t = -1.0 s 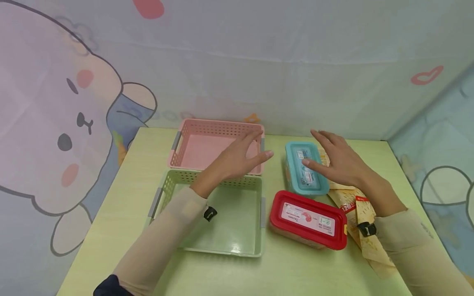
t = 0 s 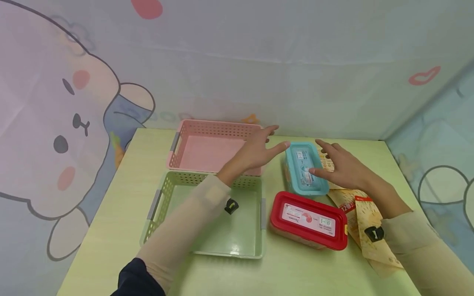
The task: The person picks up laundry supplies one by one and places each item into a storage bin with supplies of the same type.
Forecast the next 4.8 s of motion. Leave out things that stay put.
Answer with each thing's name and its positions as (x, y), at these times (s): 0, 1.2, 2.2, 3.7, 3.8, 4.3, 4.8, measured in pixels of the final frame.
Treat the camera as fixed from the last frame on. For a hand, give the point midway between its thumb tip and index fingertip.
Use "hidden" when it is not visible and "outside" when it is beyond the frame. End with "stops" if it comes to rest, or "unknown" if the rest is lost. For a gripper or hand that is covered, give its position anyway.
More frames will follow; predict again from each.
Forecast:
left hand: (278, 136) (288, 149) (286, 152) (287, 151) (286, 152) (286, 150) (283, 151)
right hand: (307, 155) (312, 164) (309, 169) (308, 169) (308, 169) (309, 168) (309, 164)

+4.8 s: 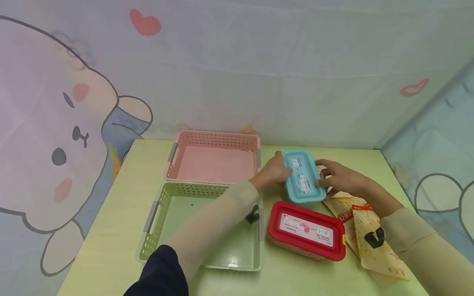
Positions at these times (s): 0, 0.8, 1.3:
blue-lidded laundry pod box: (303, 177) (301, 163) (299, 158)
left hand: (279, 159) (284, 148) (281, 142)
right hand: (306, 171) (306, 158) (304, 155)

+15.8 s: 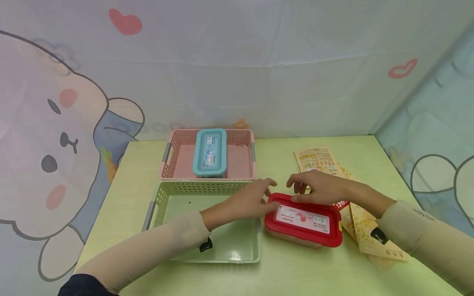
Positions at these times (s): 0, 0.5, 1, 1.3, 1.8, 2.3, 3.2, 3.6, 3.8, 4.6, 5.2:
red-lidded laundry pod box: (303, 221) (304, 221) (303, 221) (303, 220) (301, 215) (298, 208) (295, 192) (293, 186) (292, 184) (286, 173) (276, 163)
left hand: (274, 193) (275, 198) (276, 199) (276, 197) (275, 185) (273, 178) (267, 166) (267, 160) (265, 157) (260, 147) (252, 135)
right hand: (285, 192) (291, 200) (292, 199) (292, 199) (296, 196) (296, 192) (295, 177) (294, 171) (293, 170) (287, 160) (278, 152)

